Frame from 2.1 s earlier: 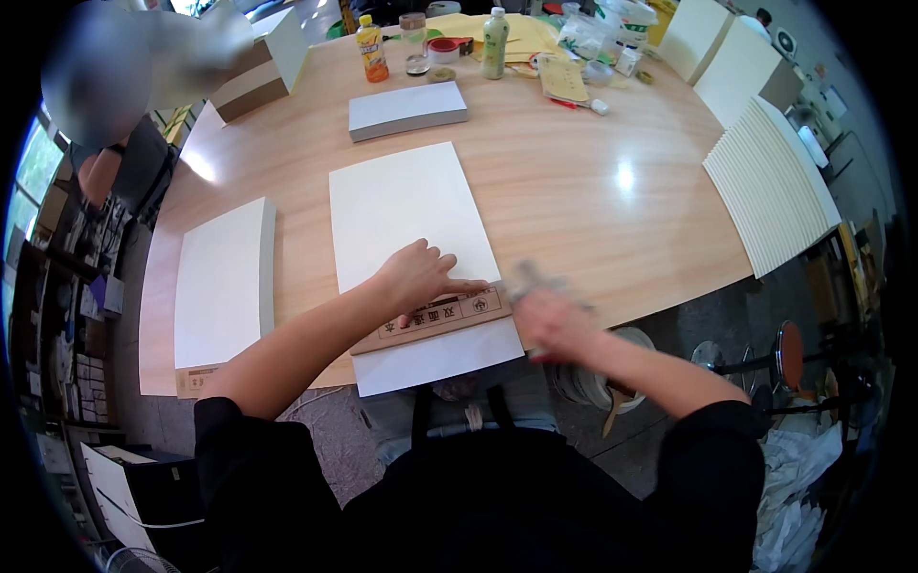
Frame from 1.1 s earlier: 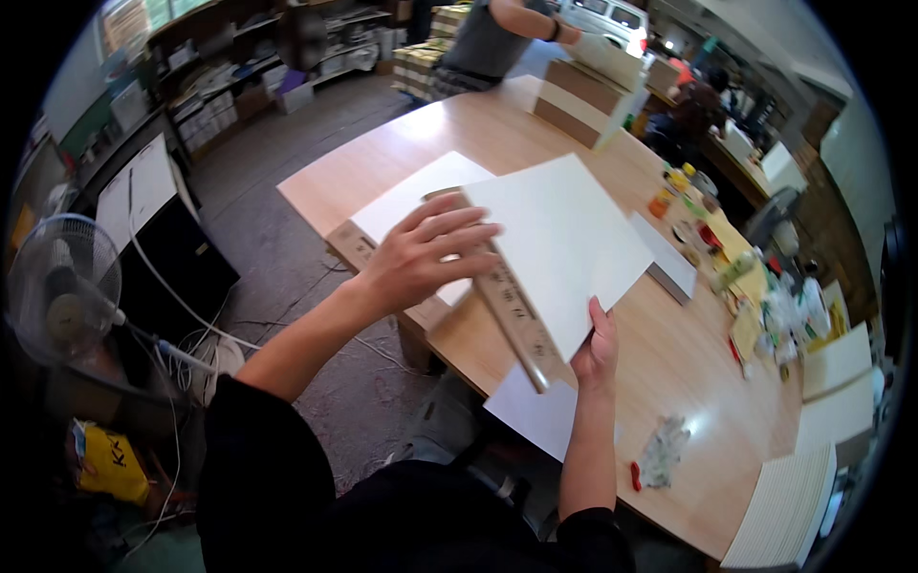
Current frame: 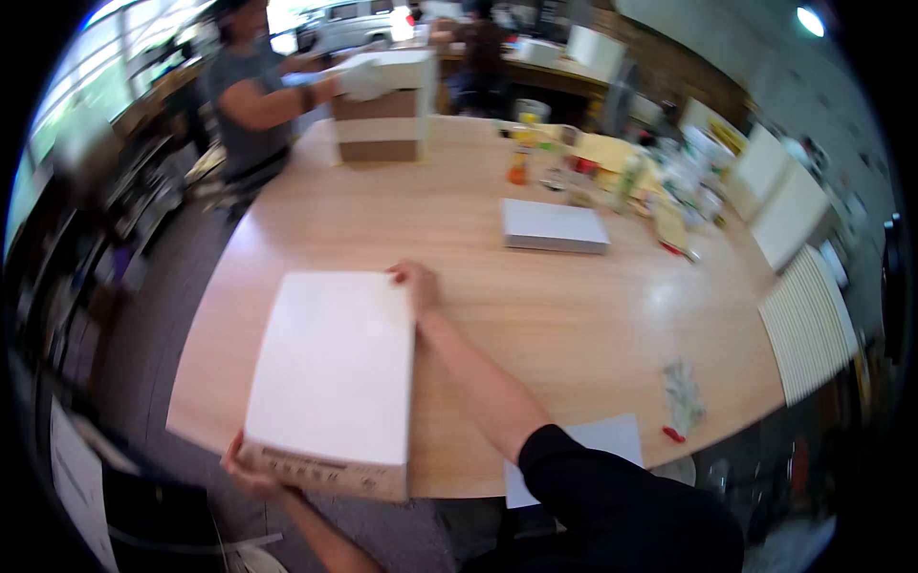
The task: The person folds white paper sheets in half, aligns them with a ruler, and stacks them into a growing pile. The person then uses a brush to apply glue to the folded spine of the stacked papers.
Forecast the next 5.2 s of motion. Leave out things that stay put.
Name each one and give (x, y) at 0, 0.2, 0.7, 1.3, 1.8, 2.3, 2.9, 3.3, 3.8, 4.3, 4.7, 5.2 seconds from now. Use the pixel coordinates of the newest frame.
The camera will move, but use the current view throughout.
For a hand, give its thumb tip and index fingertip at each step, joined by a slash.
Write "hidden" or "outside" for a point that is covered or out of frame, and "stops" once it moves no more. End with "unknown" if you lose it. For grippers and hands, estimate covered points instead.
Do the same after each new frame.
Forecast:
paper pad with brown printed header: (334, 380) (328, 370) (349, 362) stops
tall stack of staggered paper pads: (808, 324) (808, 324) (808, 324) (801, 331) (797, 330) (760, 342) (800, 362) (799, 353) (774, 362) stops
wide wooden glue brush: (660, 504) (660, 504) (660, 504) (660, 504) (660, 504) (660, 504) (660, 504) (660, 504) (660, 504) (650, 500) (687, 507) (702, 519)
left hand: (223, 463)/(238, 432) (219, 450)/(225, 425) (370, 285)/(349, 265) (753, 320)/(748, 300) (741, 311)/(741, 292) (696, 314)/(698, 303) (774, 324)/(779, 298) (808, 395)/(817, 382) (814, 398)/(823, 386) (745, 491)/(754, 484) (629, 513)/(630, 510) (628, 506)/(634, 503)
right hand: (402, 269)/(390, 274) (408, 264)/(400, 271) (766, 420)/(754, 422) (810, 396)/(798, 390) (805, 403)/(798, 392) (775, 426)/(765, 416) (820, 408)/(814, 400) (836, 369)/(830, 359) (843, 391)/(835, 373) (630, 519)/(635, 523) (676, 530)/(671, 523) (688, 546)/(685, 537)

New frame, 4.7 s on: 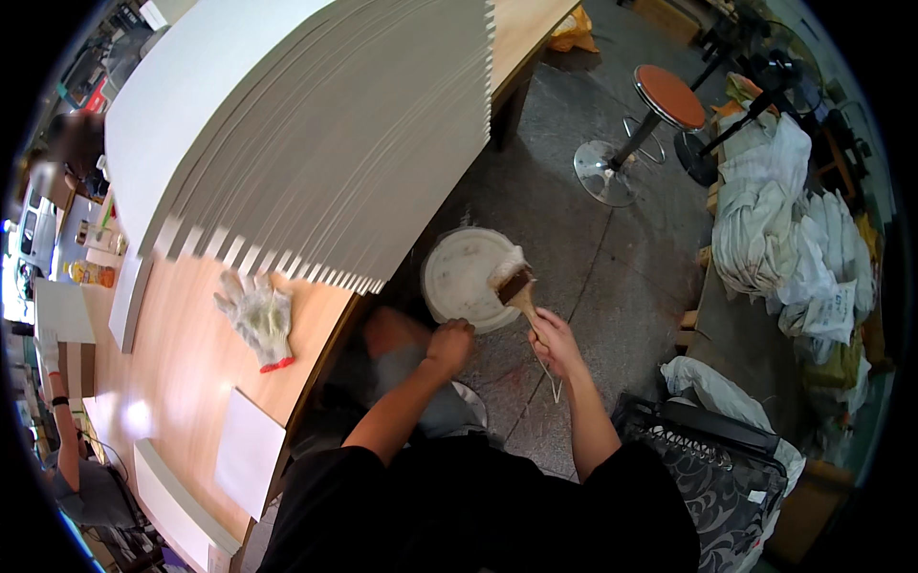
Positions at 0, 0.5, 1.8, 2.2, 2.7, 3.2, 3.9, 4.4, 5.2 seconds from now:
wide wooden glue brush: (516, 289) (549, 291) (482, 286) (482, 289) (510, 294) (524, 298) (485, 199) (408, 131) (412, 127)
round white bucket lid: (473, 279) (474, 277) (437, 256) (432, 264) (436, 256) (452, 250) (485, 306) stops
left hand: (466, 344)/(468, 336) (464, 333)/(467, 323) (417, 287)/(414, 284) (412, 290)/(408, 282) (415, 282)/(411, 278) (438, 287)/(435, 281) (399, 521)/(415, 483) (273, 21)/outside (252, 26)/(288, 2)
right hand: (535, 320)/(528, 309) (568, 328)/(557, 316) (498, 299)/(502, 295) (503, 298)/(499, 298) (530, 328)/(516, 330) (527, 325)/(527, 331) (522, 250)/(510, 255) (453, 195)/(478, 214) (456, 194)/(476, 211)

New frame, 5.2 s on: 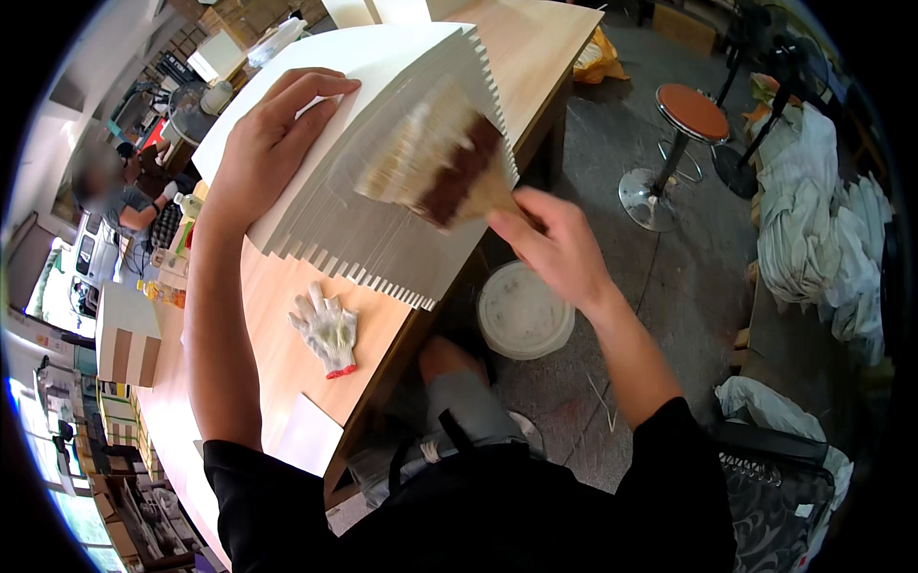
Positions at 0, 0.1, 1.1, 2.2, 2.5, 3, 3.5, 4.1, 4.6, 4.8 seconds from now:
wide wooden glue brush: (453, 172) (429, 172) (445, 183) (453, 209) (426, 242) (408, 180) (343, 313) (464, 118) (537, 45) (510, 111)
left hand: (328, 103)/(350, 85) (327, 104)/(349, 87) (333, 98)/(354, 83) (323, 100)/(348, 81) (324, 101)/(346, 79) (338, 103)/(362, 80) (353, 101)/(375, 82) (338, 108)/(359, 77) (340, 103)/(362, 74) (330, 115)/(353, 85)
right hand: (487, 221)/(507, 235) (469, 220)/(494, 228) (480, 239)/(470, 195) (465, 303)/(465, 255) (461, 336)/(449, 279) (429, 290)/(423, 220) (398, 387)/(388, 296) (494, 126)/(536, 122) (559, 56)/(600, 72) (533, 130)/(559, 132)

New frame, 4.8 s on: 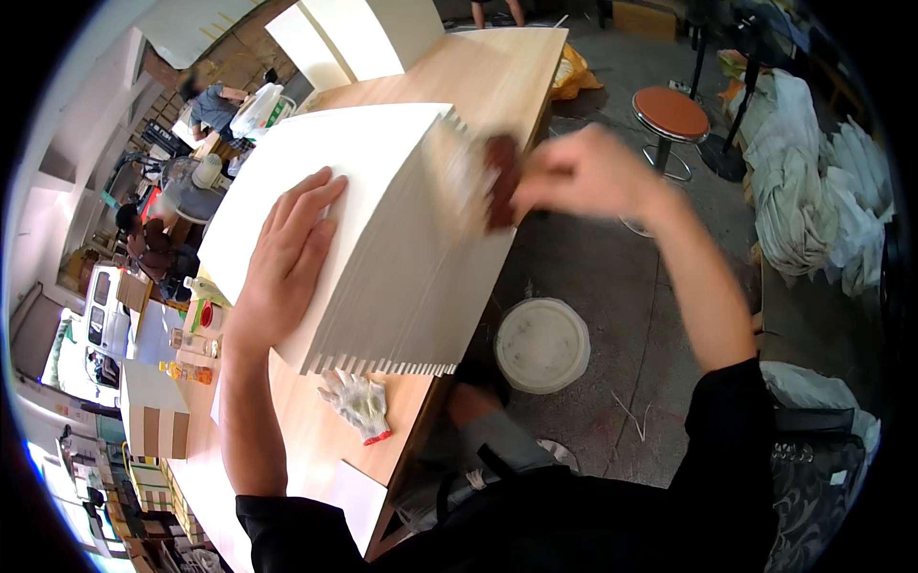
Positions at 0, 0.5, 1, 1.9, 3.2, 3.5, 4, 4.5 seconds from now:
wide wooden glue brush: (495, 182) (487, 232) (493, 272) (581, 198) (406, 390) (562, 367) (534, 353) (534, 353)
left hand: (325, 224)/(340, 187) (321, 218)/(338, 180) (319, 215)/(337, 179) (320, 214)/(332, 174) (313, 191)/(318, 181) (204, 381)/(216, 362) (360, 540)/(310, 517) (388, 535)/(333, 505)
right hand: (520, 200)/(546, 192) (515, 248)/(528, 226) (518, 281)/(524, 264) (587, 218)/(585, 231) (441, 418)/(443, 446) (559, 382)/(567, 390) (484, 399)/(485, 395) (371, 464)/(351, 450)

